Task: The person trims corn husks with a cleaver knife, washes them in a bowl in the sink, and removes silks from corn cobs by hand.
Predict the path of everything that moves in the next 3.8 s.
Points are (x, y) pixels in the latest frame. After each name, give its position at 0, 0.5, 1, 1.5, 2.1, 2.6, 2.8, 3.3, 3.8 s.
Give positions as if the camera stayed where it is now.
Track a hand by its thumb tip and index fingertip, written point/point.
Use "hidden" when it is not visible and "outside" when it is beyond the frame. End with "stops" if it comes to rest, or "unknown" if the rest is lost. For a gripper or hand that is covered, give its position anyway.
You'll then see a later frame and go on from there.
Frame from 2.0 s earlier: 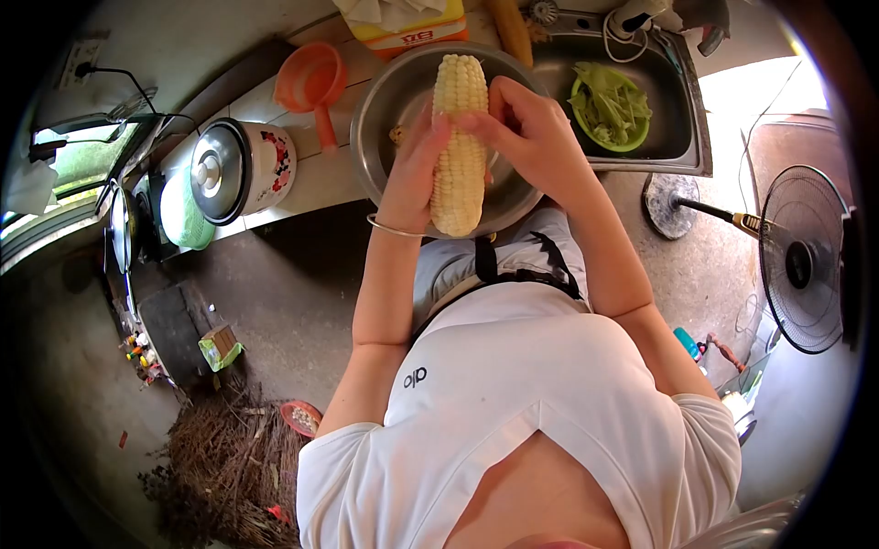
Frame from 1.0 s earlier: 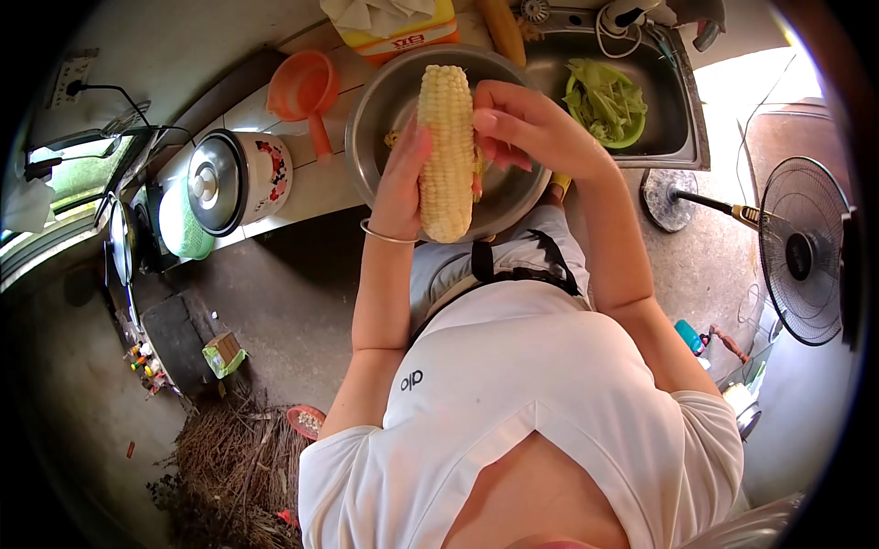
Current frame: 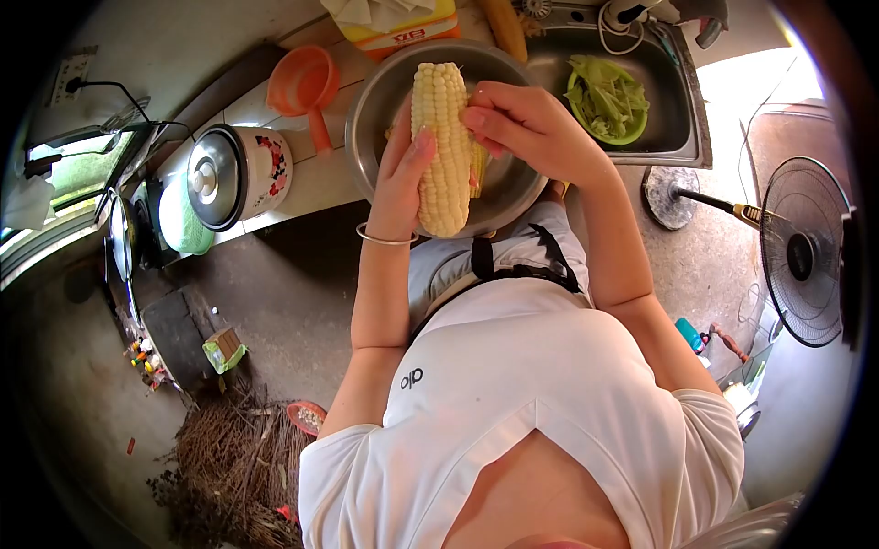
large pale yellow corn cob: (441, 148) (421, 147) (432, 140) (445, 141) (425, 144) (438, 134) (437, 134) (441, 126) (443, 135)
left hand: (418, 124)/(435, 98) (372, 117)/(425, 90) (406, 112)/(406, 82) (421, 107)/(429, 81) (399, 109)/(433, 96) (410, 100)/(411, 74) (410, 96)/(420, 74) (416, 87)/(434, 71) (410, 97)/(440, 83)
right hand: (469, 117)/(487, 136) (494, 129)/(497, 128) (474, 110)/(489, 111) (464, 107)/(477, 125) (499, 147)/(500, 149) (448, 115)/(474, 130) (448, 111)/(474, 130) (451, 113)/(475, 126) (475, 114)/(478, 132)

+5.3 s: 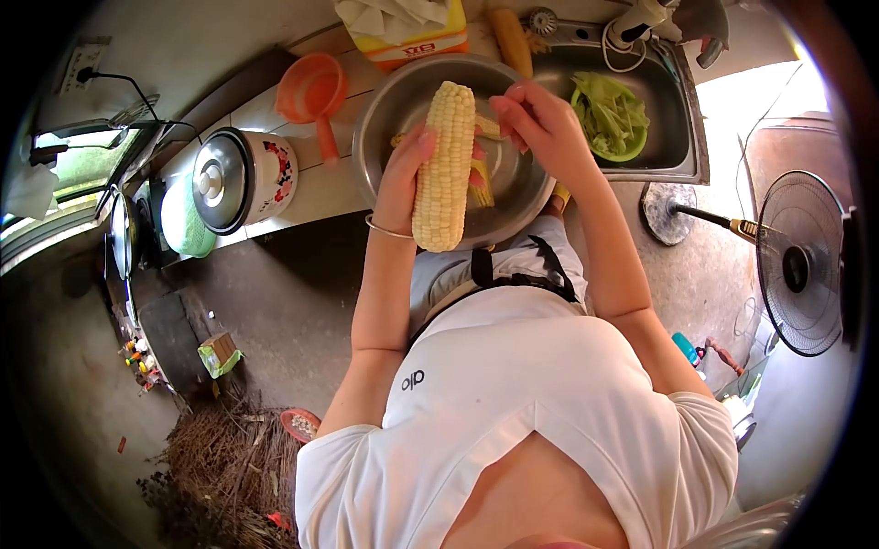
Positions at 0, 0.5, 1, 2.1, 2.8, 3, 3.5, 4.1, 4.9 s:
large pale yellow corn cob: (445, 165) (426, 169) (443, 155) (495, 131) (442, 138) (429, 134) (447, 131) (490, 121) (500, 115)
left hand: (429, 132)/(460, 110) (448, 155)/(434, 108) (425, 107)/(433, 98) (449, 144)/(448, 149) (433, 112)/(433, 97) (411, 103)/(409, 96) (407, 113)/(418, 134) (450, 148)/(449, 148) (460, 113)/(460, 139)
right hand: (500, 109)/(504, 115) (485, 159)/(486, 152) (437, 206)/(439, 156) (517, 128)/(466, 142) (468, 130)/(436, 182) (445, 152)/(434, 167) (467, 152)/(452, 172) (532, 135)/(483, 170) (544, 125)/(494, 163)

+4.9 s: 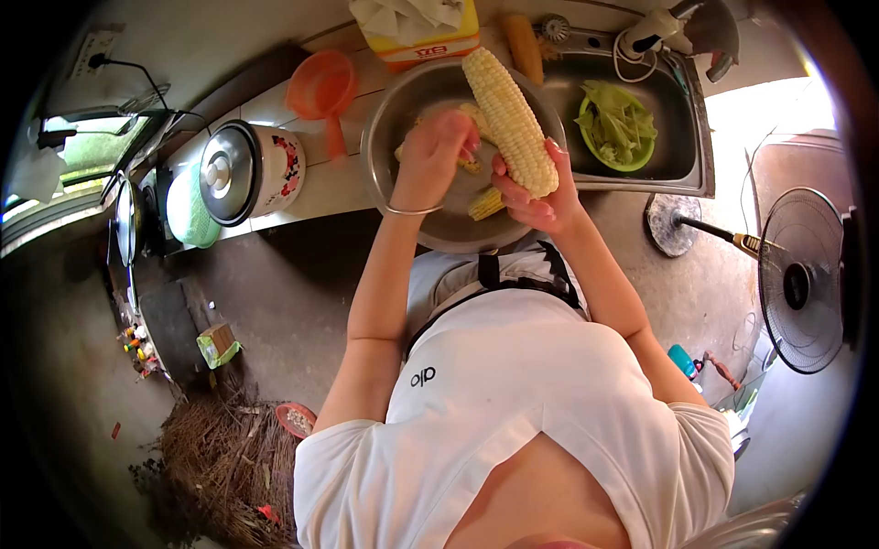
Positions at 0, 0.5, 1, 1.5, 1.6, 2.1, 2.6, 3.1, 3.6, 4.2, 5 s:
large pale yellow corn cob: (510, 122) (494, 119) (467, 123) (437, 170) (439, 172) (436, 171) (419, 179) (418, 184) (398, 186) (426, 173) (420, 168)
left hand: (470, 118)/(469, 143) (449, 110)/(459, 124) (459, 136)/(455, 134) (402, 115)/(431, 114) (400, 114)/(434, 118) (391, 113)/(433, 115) (365, 124)/(410, 121) (369, 128)/(410, 124) (342, 137)/(378, 128) (375, 118)/(412, 117) (373, 115)/(411, 114)
right hand: (553, 134)/(501, 169) (540, 127)/(497, 167) (487, 168)/(479, 139) (435, 179)/(462, 157) (441, 171)/(463, 164) (455, 165)/(473, 177) (455, 154)/(464, 163) (455, 151)/(463, 153) (501, 176)/(499, 170) (430, 169)/(446, 177) (424, 168)/(447, 167)

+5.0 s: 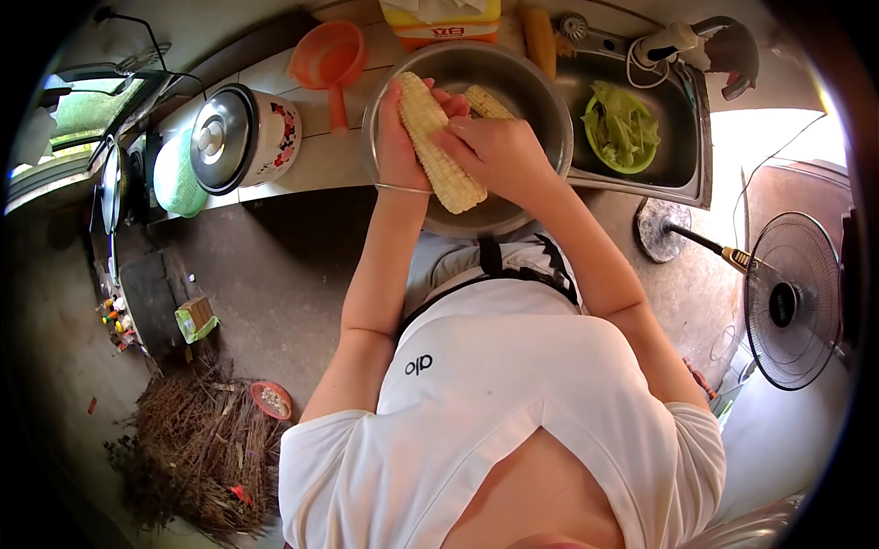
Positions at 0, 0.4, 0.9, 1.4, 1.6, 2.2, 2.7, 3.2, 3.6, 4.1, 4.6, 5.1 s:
large pale yellow corn cob: (435, 144) (426, 150) (414, 159) (424, 166) (428, 164) (436, 166) (426, 165) (411, 163) (416, 156) (437, 110) (448, 144) (452, 132)
left hand: (394, 83)/(432, 87) (378, 94)/(415, 92) (365, 98)/(407, 89) (371, 97)/(426, 79) (379, 97)/(425, 78) (383, 102)/(427, 86) (385, 99)/(426, 84) (366, 99)/(406, 80) (367, 104)/(398, 76) (455, 97)/(430, 77) (390, 62)/(398, 61) (424, 61)/(439, 83)
right hand: (441, 144)/(463, 146) (494, 144)/(493, 150) (480, 160)/(493, 160) (445, 169)/(467, 193) (459, 170)/(475, 196) (443, 158)/(470, 169) (470, 155)/(476, 178) (486, 150)/(490, 163) (497, 169)/(495, 163) (455, 175)/(458, 134) (494, 166)/(449, 182) (446, 179)/(467, 137)

